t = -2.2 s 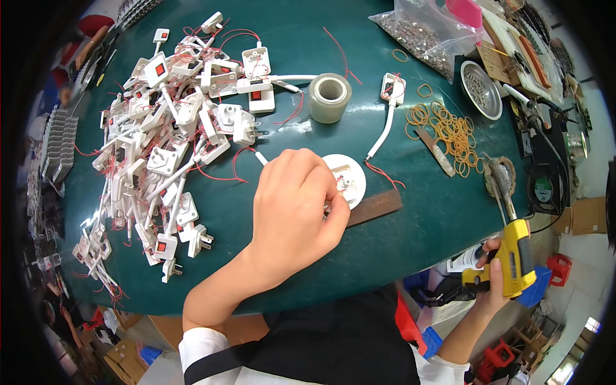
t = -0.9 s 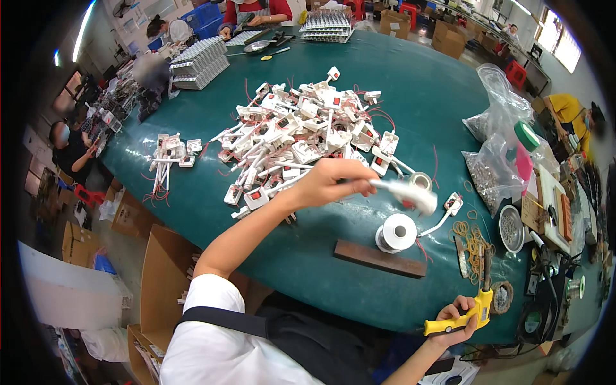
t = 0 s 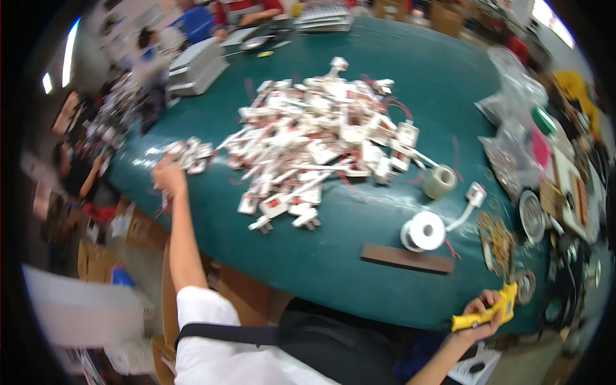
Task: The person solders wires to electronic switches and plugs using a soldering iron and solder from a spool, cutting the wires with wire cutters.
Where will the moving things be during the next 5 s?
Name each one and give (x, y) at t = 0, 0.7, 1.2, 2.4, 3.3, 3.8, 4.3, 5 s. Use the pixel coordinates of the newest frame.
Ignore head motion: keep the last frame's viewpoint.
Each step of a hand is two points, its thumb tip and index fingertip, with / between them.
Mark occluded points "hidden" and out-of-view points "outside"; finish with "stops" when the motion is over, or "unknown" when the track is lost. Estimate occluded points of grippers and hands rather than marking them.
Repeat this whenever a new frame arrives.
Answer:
yellow soldering gun: (504, 300) (504, 302) (509, 303) (488, 236) (458, 221) (468, 233) (451, 225) (460, 220)
white switch plug with tube and red wires: hidden (412, 111) (436, 226) (438, 246) (411, 233) (411, 244) (416, 247) (418, 242)
left hand: (175, 160)/(169, 156) (409, 118)/(409, 114) (398, 235)/(409, 235) (395, 242)/(403, 247) (401, 235)/(404, 219) (398, 235)/(405, 231) (397, 236)/(402, 233) (409, 236)/(410, 232)
right hand: (499, 311)/(500, 299) (498, 314)/(499, 301) (496, 315)/(506, 287) (464, 244)/(499, 213) (445, 227)/(474, 196) (450, 242)/(482, 207) (436, 234)/(465, 200) (444, 228)/(471, 197)

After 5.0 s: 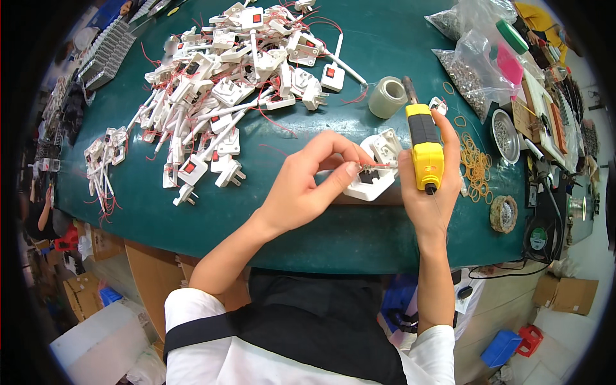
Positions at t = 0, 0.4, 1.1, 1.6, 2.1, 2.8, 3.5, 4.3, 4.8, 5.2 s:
yellow soldering gun: (424, 142) (411, 136) (417, 168) (460, 154) (483, 209) (498, 225) (492, 218) (456, 138) (471, 136) (470, 177)
white switch plug with tube and red wires: (371, 177) (367, 169) (375, 187) (374, 181) (377, 187) (382, 186) (382, 187) (373, 187) (371, 182) (370, 177)
left hand: (356, 171)/(357, 166) (358, 162)/(359, 155) (373, 167)/(373, 165) (369, 164)/(366, 158) (373, 164)/(365, 160) (372, 167)/(360, 161) (372, 171)/(360, 165) (356, 191)/(359, 184) (354, 176)/(358, 170) (352, 164)/(354, 157)
right hand: (403, 154)/(434, 112) (406, 159)/(431, 100) (396, 176)/(450, 125) (429, 164)/(451, 129) (458, 232)/(459, 188) (488, 250)/(487, 193) (481, 244)/(477, 193) (455, 164)/(428, 125) (461, 159)/(436, 122) (460, 199)/(438, 153)

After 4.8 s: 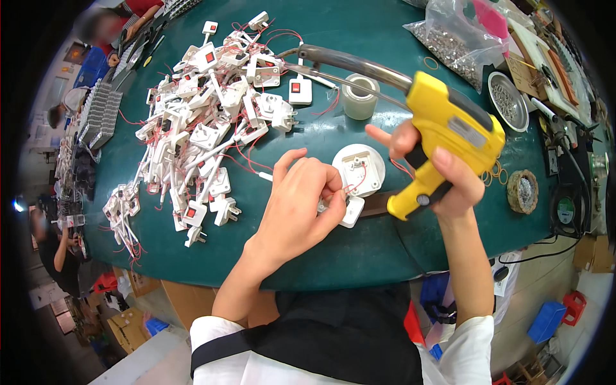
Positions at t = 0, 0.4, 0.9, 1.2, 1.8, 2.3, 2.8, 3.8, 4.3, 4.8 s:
yellow soldering gun: (449, 123) (459, 173) (453, 213) (462, 222) (494, 287) (479, 288) (475, 292) (473, 294) (471, 296) (469, 301)
white switch plug with tube and red wires: (352, 197) (348, 194) (360, 196) (364, 210) (363, 219) (367, 221) stops
left hand: (335, 194)/(334, 189) (328, 184)/(325, 178) (347, 184)/(340, 182) (350, 199)/(342, 197) (352, 210)/(341, 207) (351, 211)/(345, 211) stops
right hand: (440, 156)/(403, 117) (448, 203)/(418, 151) (436, 246)/(434, 164) (445, 257)/(447, 169) (477, 319)/(491, 239) (457, 319)/(476, 245) (446, 323)/(471, 254) (440, 323)/(462, 259) stops

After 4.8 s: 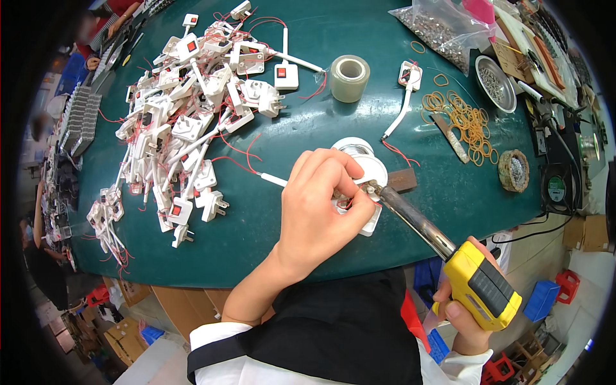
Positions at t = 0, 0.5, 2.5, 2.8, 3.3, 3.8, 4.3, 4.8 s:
yellow soldering gun: (475, 279) (476, 279) hidden (474, 271) (524, 256) (518, 226) (487, 175) (488, 175)
white switch plug with tube and red wires: (369, 205) (368, 204) (364, 205) (363, 205) (363, 203) (361, 203) (360, 195) (362, 193)

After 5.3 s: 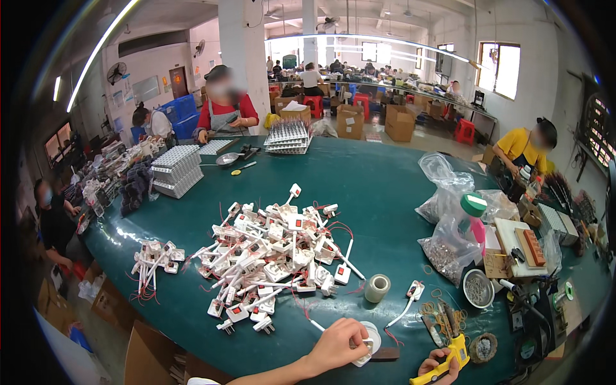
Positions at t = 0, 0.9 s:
white switch plug with tube and red wires: (364, 350) (366, 329)
left hand: (366, 345)/(356, 344) (369, 323)/(362, 322)

